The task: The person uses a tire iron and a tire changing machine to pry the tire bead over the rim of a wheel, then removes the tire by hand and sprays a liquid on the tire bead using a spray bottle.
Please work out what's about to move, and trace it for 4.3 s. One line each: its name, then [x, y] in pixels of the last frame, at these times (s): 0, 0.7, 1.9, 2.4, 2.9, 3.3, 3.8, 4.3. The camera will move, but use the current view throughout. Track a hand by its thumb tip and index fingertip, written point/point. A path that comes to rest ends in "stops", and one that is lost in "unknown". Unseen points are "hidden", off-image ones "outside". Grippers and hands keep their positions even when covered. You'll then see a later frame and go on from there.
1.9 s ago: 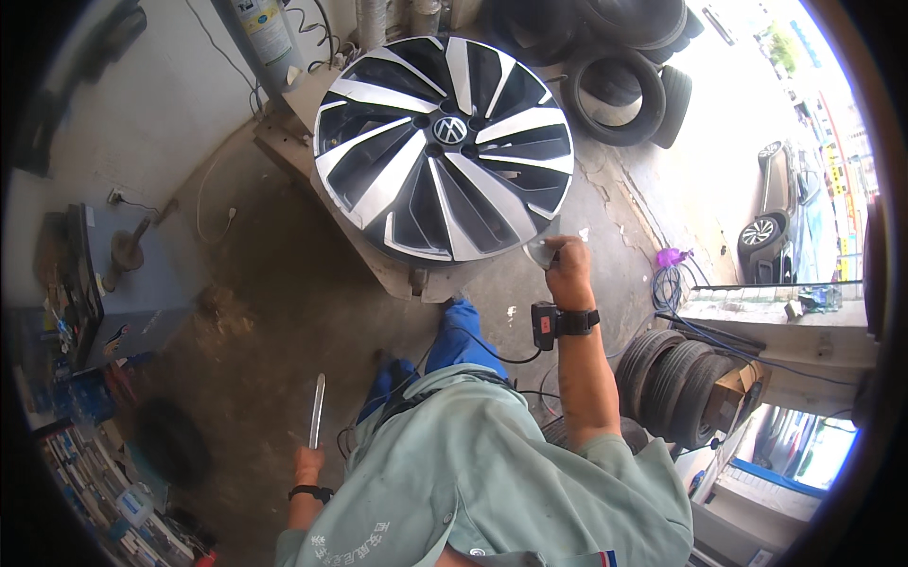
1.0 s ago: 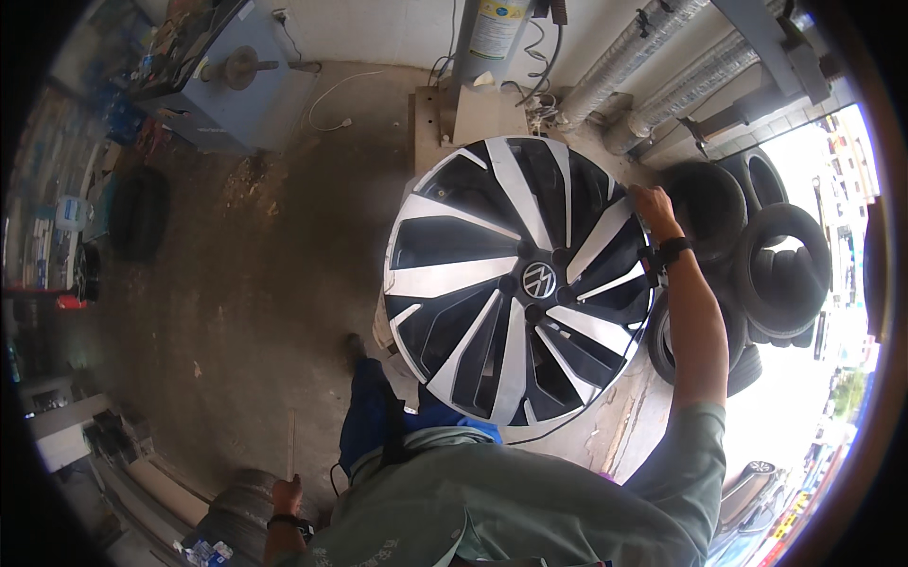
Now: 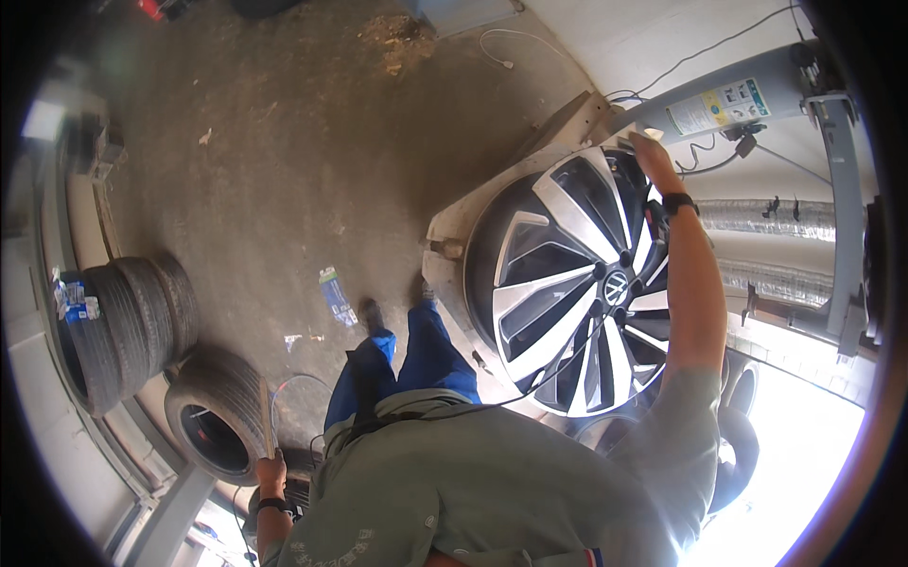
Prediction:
metal tire iron: [267, 422] [312, 429] [284, 459] [258, 398] [265, 401] [256, 399] [283, 445] [273, 424]
small pale blue plastic piece: [633, 139] [513, 370] hidden hidden [602, 392] [243, 413] [485, 391] [451, 340]
left hand: [278, 447]/[279, 466] [320, 451]/[317, 465] [296, 476]/[305, 494] [264, 419]/[256, 435] [271, 419]/[270, 439] [260, 416]/[250, 424] [289, 473]/[284, 487] [278, 449]/[276, 468]
right hand: [632, 141]/[626, 138] [509, 370]/[514, 352] [688, 165]/[685, 176] [703, 258]/[693, 272] [599, 385]/[615, 376] [274, 422]/[272, 406] [494, 400]/[495, 400] [462, 349]/[459, 342]

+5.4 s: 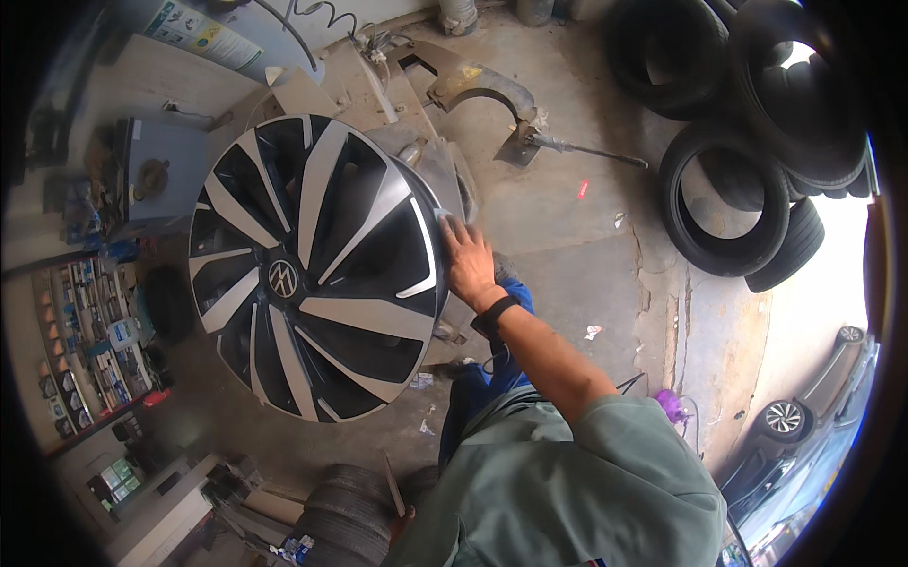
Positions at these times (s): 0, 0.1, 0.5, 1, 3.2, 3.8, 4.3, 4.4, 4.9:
metal tire iron: [394, 490] [400, 490] [407, 486] [417, 465] [455, 462] [466, 407] [524, 298] [557, 283] [679, 317]
small pale blue plastic piece: [444, 220] [423, 184] [433, 195] [427, 146] [697, 157] [680, 363] [681, 400] [684, 427] [729, 346]
left hand: [411, 500]/[411, 519] [419, 503]/[420, 521] [429, 502]/[436, 522] [440, 483]/[448, 500] [471, 479]/[476, 490] [474, 438]/[459, 451] [505, 340]/[480, 334] [530, 318]/[511, 308] [669, 319]/[671, 311]
right hand: [454, 253]/[444, 217] [445, 211]/[425, 181] [460, 223]/[436, 193] [446, 155]/[428, 153] [712, 130]/[700, 144] [675, 367]/[675, 363] [679, 409]/[683, 400] [684, 426]/[688, 416] [721, 369]/[729, 356]

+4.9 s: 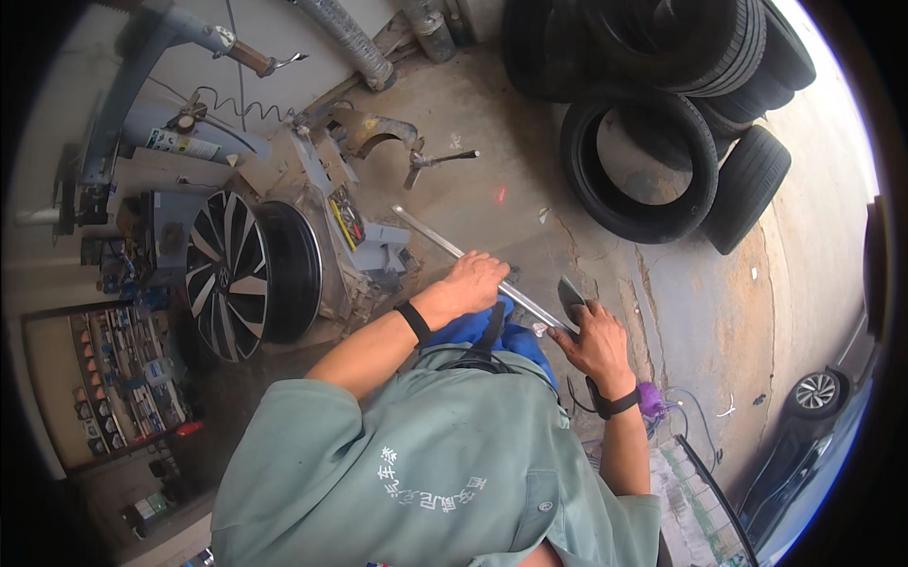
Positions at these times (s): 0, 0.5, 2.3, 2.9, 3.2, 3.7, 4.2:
metal tire iron: [485, 275] [470, 300] hidden hidden hidden hidden hidden
small pale blue plastic piece: [572, 299] [508, 319] [408, 263] hidden hidden hidden hidden
left hand: [489, 282]/[494, 275] [319, 286]/[299, 269] [290, 285]/[266, 271] [342, 428]/[342, 426] [374, 491]/[384, 494] [425, 468]/[435, 466] [317, 462]/[323, 462]
right hand: [562, 325]/[581, 311] [511, 332]/[531, 339] [434, 279]/[440, 262] [467, 282]/[465, 292] [276, 369]/[282, 364] [219, 412]/[222, 410] [192, 373]/[194, 370]

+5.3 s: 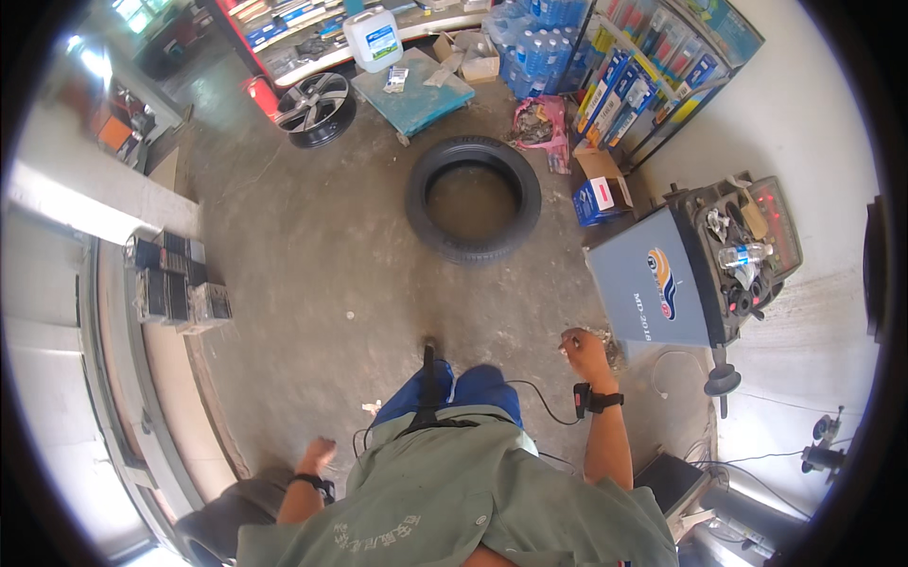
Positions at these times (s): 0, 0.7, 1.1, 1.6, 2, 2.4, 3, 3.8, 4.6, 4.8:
black Michelin tire: [472, 198] [472, 198] [472, 199] [471, 189] [462, 225] [475, 291] [486, 400] [486, 520] outside outside
left hand: [335, 445]/[334, 445] [221, 330]/[220, 331] [202, 218]/[200, 223] [249, 196]/[246, 194] [422, 218]/[446, 197] [459, 312]/[498, 298] [517, 419]/[550, 406] [508, 526]/[540, 513] outside outside
right hand: [567, 335]/[565, 336] [446, 244]/[454, 245] [424, 234]/[435, 240] [438, 200]/[442, 221] [464, 222]/[467, 237] [424, 271]/[419, 278] [460, 366]/[441, 363] [469, 550]/[453, 535] outside outside

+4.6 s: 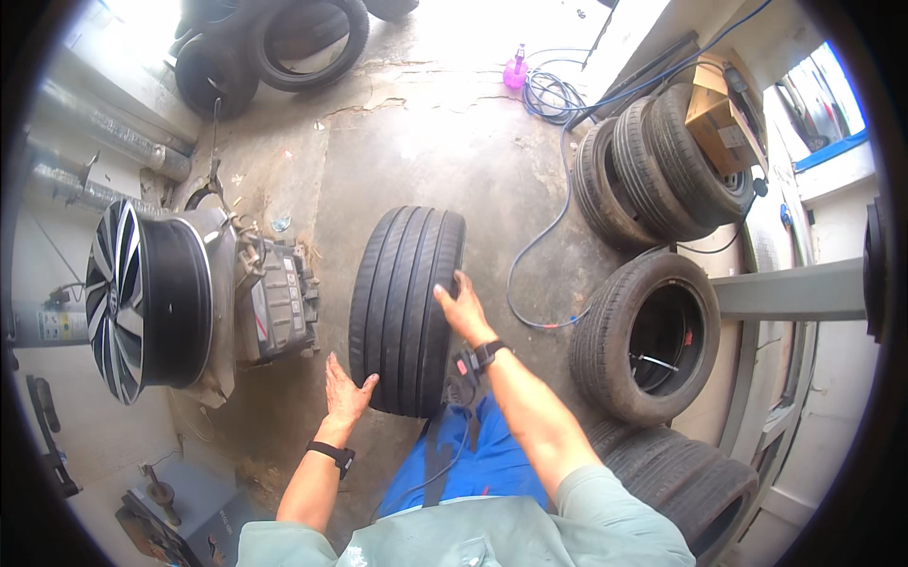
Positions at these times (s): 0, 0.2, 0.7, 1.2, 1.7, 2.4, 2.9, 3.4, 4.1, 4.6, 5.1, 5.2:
black Michelin tire: [407, 309] [434, 232] [434, 80] [446, 12] [440, 16] [433, 21] [425, 25] [420, 28] [422, 27] [421, 27] [415, 33] [415, 34]
purple spray bottle: [516, 72] [516, 72] [516, 72] [516, 72] [514, 75] [504, 22] [505, 7] [507, 38] [520, 49] [506, 16] [513, 42] [521, 56]
left hand: [376, 378]/[329, 352] [399, 315]/[354, 282] [439, 126]/[409, 96] outside outside outside outside outside outside outside outside outside
right hand: [440, 288]/[461, 278] [446, 284]/[479, 272] [457, 118]/[482, 118] [495, 52]/[498, 63] [509, 74]/[514, 89] [499, 22]/[503, 32] [513, 11]/[513, 17] [514, 42]/[516, 50] [517, 47]/[522, 57] [513, 18]/[516, 24] [517, 45]/[522, 53] [514, 58]/[521, 66]

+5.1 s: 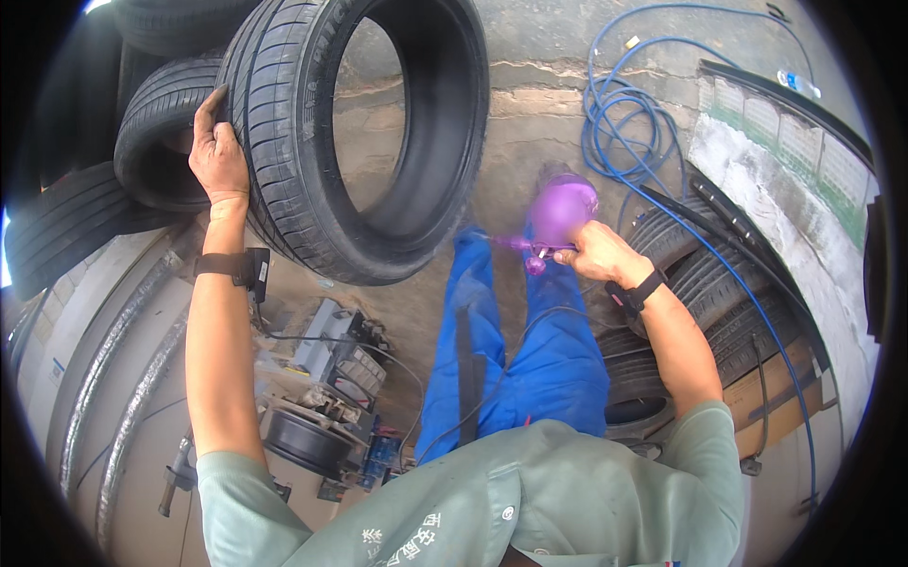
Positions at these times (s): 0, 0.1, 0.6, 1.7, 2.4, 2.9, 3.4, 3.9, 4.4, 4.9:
black Michelin tire: [355, 128] [356, 130] [350, 132] [381, 153] [387, 196] [394, 204] [379, 217] [356, 164] [330, 139] [331, 137]
purple spray bottle: [559, 217] [576, 200] [596, 173] [483, 291] [545, 98] [478, 23] [602, 108] [521, 295] [539, 191] [545, 206]
left hand: [219, 124]/[221, 88] [220, 127]/[221, 91] [231, 143]/[211, 122] [409, 145]/[379, 79] [428, 284]/[404, 243] [433, 314]/[417, 284] [390, 292]/[404, 259] [316, 151]/[313, 99] [243, 111]/[216, 104] [232, 104]/[210, 97]
right hand: [559, 254]/[570, 247] [558, 224]/[571, 222] [608, 188]/[600, 194] [448, 277]/[462, 277] [520, 114]/[556, 110] [485, 68]/[515, 46] [590, 132]/[614, 122] [550, 280]/[547, 288] [516, 215]/[528, 206] [531, 229]/[535, 220]

